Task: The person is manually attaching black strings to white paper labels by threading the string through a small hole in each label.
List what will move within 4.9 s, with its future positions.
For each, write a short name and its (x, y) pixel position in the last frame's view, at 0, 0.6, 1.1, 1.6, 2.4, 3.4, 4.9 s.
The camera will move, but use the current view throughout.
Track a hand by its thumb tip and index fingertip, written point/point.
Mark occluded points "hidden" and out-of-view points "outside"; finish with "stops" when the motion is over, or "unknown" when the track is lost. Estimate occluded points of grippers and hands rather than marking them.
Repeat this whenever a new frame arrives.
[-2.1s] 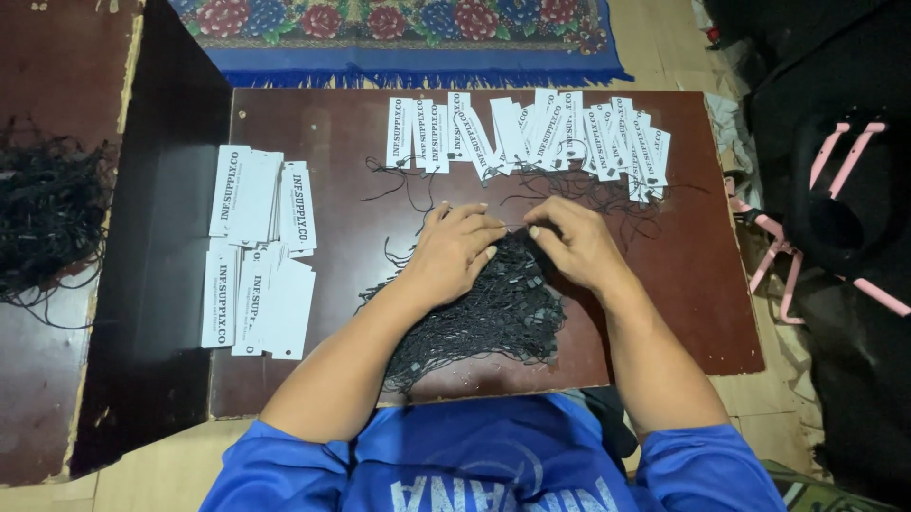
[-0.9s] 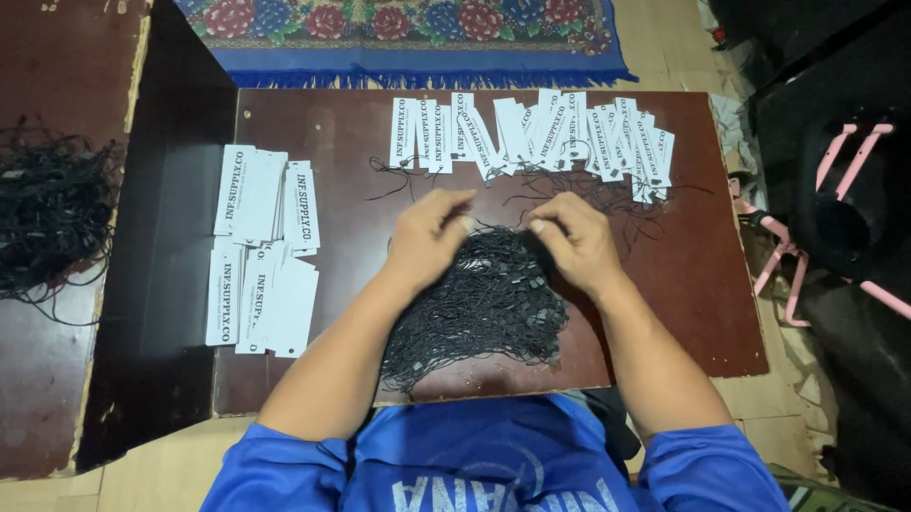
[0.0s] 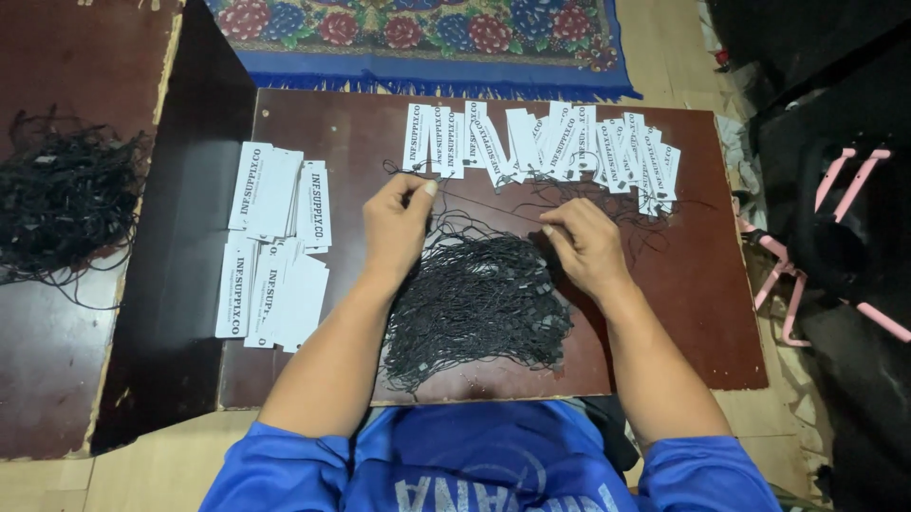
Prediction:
white paper label: (275, 191) (275, 191) (275, 191) (275, 191) (279, 172) (456, 213) (511, 237)
black string: (490, 206) (487, 205) (501, 232) (501, 249) (505, 250) (504, 246) (524, 245)
left hand: (430, 190)/(434, 194) (429, 185)/(416, 198) (478, 225)/(472, 230) (499, 249)/(498, 261) (303, 178)/(264, 164) (453, 207)/(463, 202) (512, 254)/(514, 239)
right hand: (546, 225)/(540, 221) (546, 226)/(541, 224) (521, 239)/(519, 233) (501, 255)/(501, 254) (511, 247)/(512, 250) (510, 243)/(510, 245) (527, 240)/(525, 245)

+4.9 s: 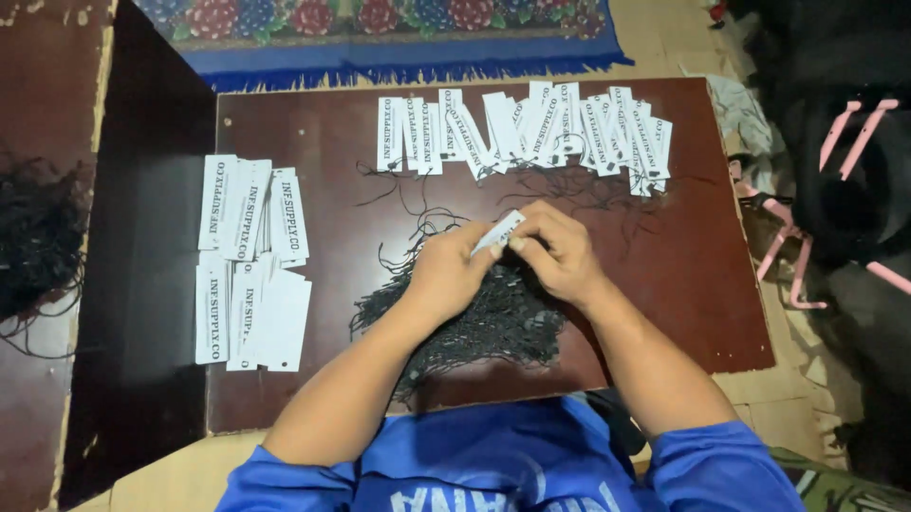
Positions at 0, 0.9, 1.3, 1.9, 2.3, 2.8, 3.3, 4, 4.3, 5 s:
white paper label: (495, 235) (506, 239) (488, 277) (481, 280) (479, 280) (487, 283) (480, 283) (525, 185) (554, 151) (690, 111)
black string: (510, 242) (520, 234) (500, 236) (500, 241) (501, 246) (505, 247) (500, 252) (482, 216) (489, 208) (642, 180)
left hand: (498, 252)/(500, 235) (503, 252)/(514, 219) (496, 243)/(502, 237) (488, 243)/(493, 243) (489, 246)/(496, 249) (489, 244)/(495, 248) (491, 239)/(497, 251) (390, 182)/(394, 185) (389, 179)/(392, 181) (436, 206)/(443, 208)
right hand: (512, 236)/(511, 241) (523, 221)/(519, 227) (501, 241)/(499, 242) (500, 247)/(503, 247) (496, 250)/(502, 254) (501, 251)/(503, 256) (500, 257)/(496, 235) (542, 211)/(544, 209) (562, 189)/(563, 183) (679, 156)/(697, 143)

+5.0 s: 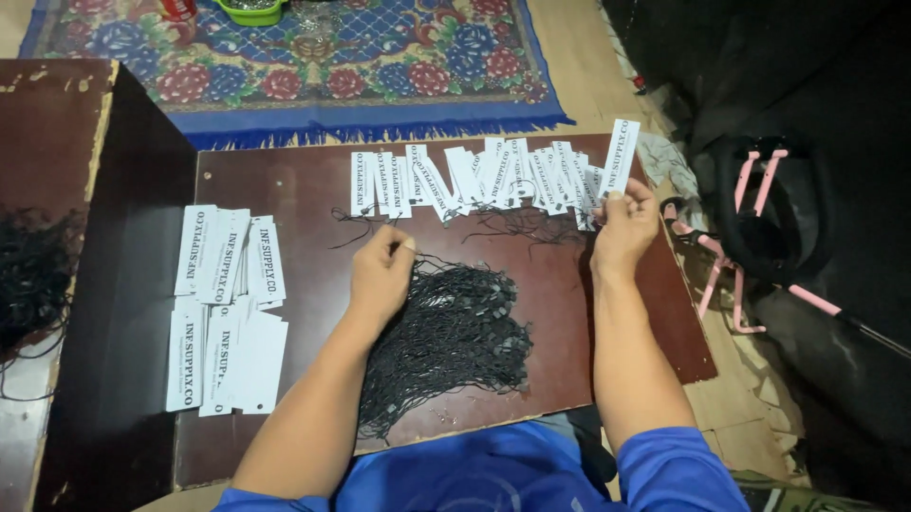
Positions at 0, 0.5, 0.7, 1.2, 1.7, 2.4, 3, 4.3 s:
white paper label: (618, 159) (582, 181) (582, 181) (582, 181) (582, 181) (582, 181) hidden hidden
black string: (587, 218) (557, 219) hidden hidden hidden hidden hidden hidden
left hand: (406, 245)/(412, 247) (402, 245)/(403, 239) (403, 246)/(406, 235) (443, 281)/(449, 267) (435, 280)/(442, 277) (425, 269)/(427, 264) (461, 281)/(456, 256) (407, 243)/(413, 232)
right hand: (615, 196)/(627, 185) (561, 214)/(561, 202) (505, 261)/(500, 252) (469, 259)/(466, 255) (465, 270)/(470, 265) (467, 268)/(472, 262) (467, 266)/(463, 264) (505, 250)/(498, 246)

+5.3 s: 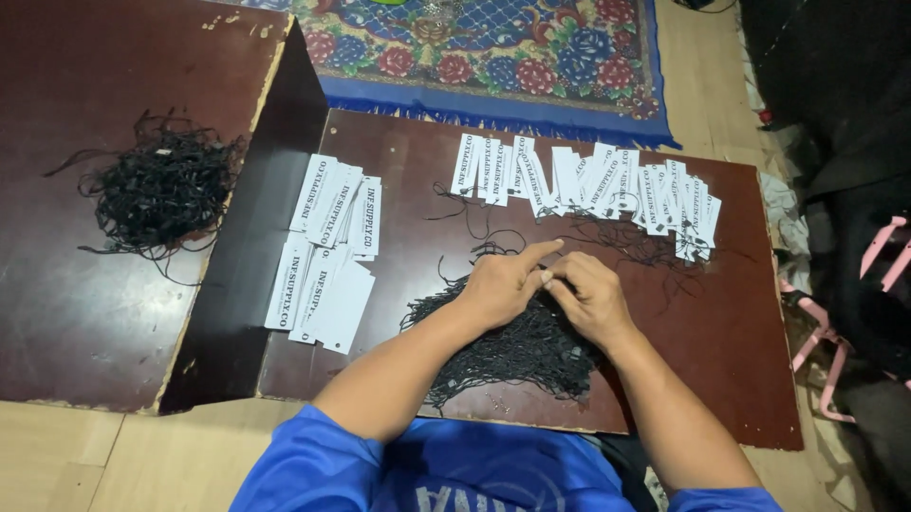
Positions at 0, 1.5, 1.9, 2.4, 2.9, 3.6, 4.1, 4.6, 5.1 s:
white paper label: (335, 205) (339, 176) (345, 188) (341, 183) (396, 203) (472, 231) (558, 264) (554, 272) (545, 283)
black string: (548, 273) (570, 261) (569, 260) (570, 261) (570, 260) (560, 262) (571, 257) (569, 260) (564, 265)
left hand: (541, 273)/(556, 245) (346, 197)/(324, 190) (332, 198)/(326, 196) (329, 185)/(324, 194) (383, 195)/(383, 207) (468, 230)/(469, 207) (546, 282)/(562, 256) (542, 290)/(562, 256) (546, 261)/(567, 257)
right hand: (546, 279)/(546, 279) (582, 252)/(582, 252) (580, 252)/(581, 253) (581, 251)/(581, 254) (581, 251)/(581, 254) (570, 255)/(568, 257) (571, 254)/(569, 258) (572, 256)/(571, 261) (565, 264)/(568, 269)

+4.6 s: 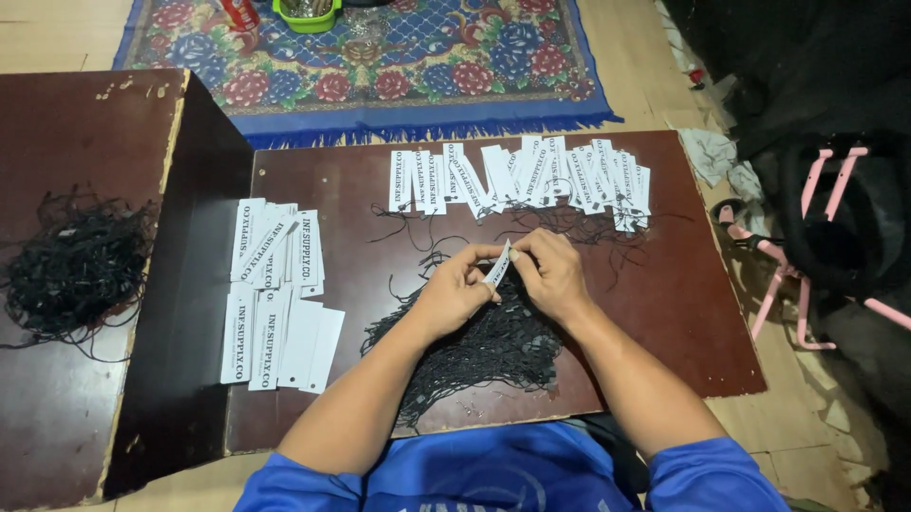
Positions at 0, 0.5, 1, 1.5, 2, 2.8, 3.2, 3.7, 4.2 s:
white paper label: (497, 269) (489, 282) (482, 297) (482, 288) (491, 279) (598, 174) (641, 152) (619, 179) (619, 179)
black string: (511, 255) (506, 260) (494, 270) (498, 270) (500, 273) (515, 238) (596, 218) (575, 222) hidden
left hand: (490, 288)/(503, 252) (485, 261)/(505, 252) (492, 269)/(497, 267) (494, 270)/(501, 277) (492, 269)/(494, 281) (428, 227)/(436, 230) (445, 235)/(453, 237) (441, 236)/(441, 232) (444, 270)/(444, 264)
right hand: (513, 250)/(513, 255) (509, 259)/(513, 262) (502, 271)/(505, 272) (503, 270)/(504, 254) (501, 277)/(500, 273) (582, 210)/(589, 211) (632, 197)/(639, 189) (580, 213)/(580, 199) (537, 236)/(527, 230)

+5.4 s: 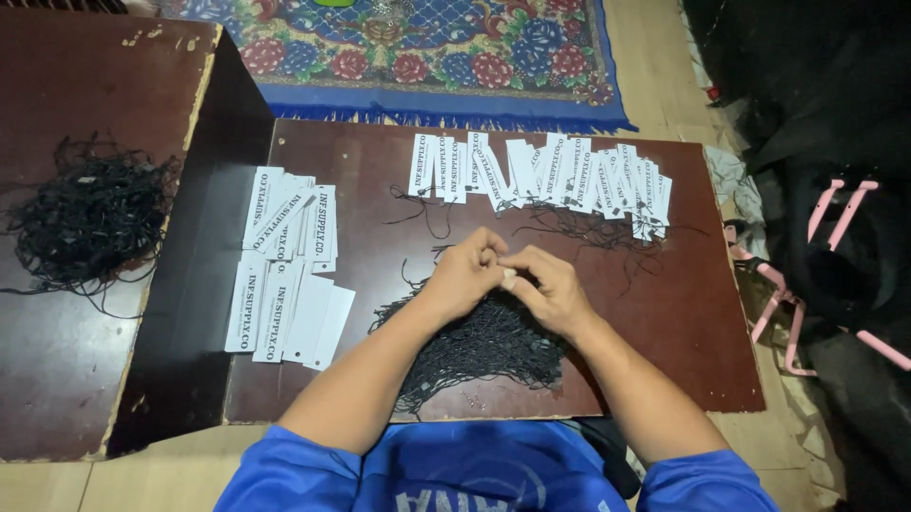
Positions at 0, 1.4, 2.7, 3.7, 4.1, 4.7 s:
black string: (505, 270) (501, 233) (510, 268) stops
left hand: (499, 274)/(504, 255) (434, 227)/(432, 226) (509, 266)/(500, 274) (392, 195)/(385, 191) (305, 208)/(276, 194) (297, 211)/(284, 213)
right hand: (504, 278)/(496, 264) (563, 236)/(562, 234) (513, 278)/(513, 259) (518, 263)/(517, 267) stops

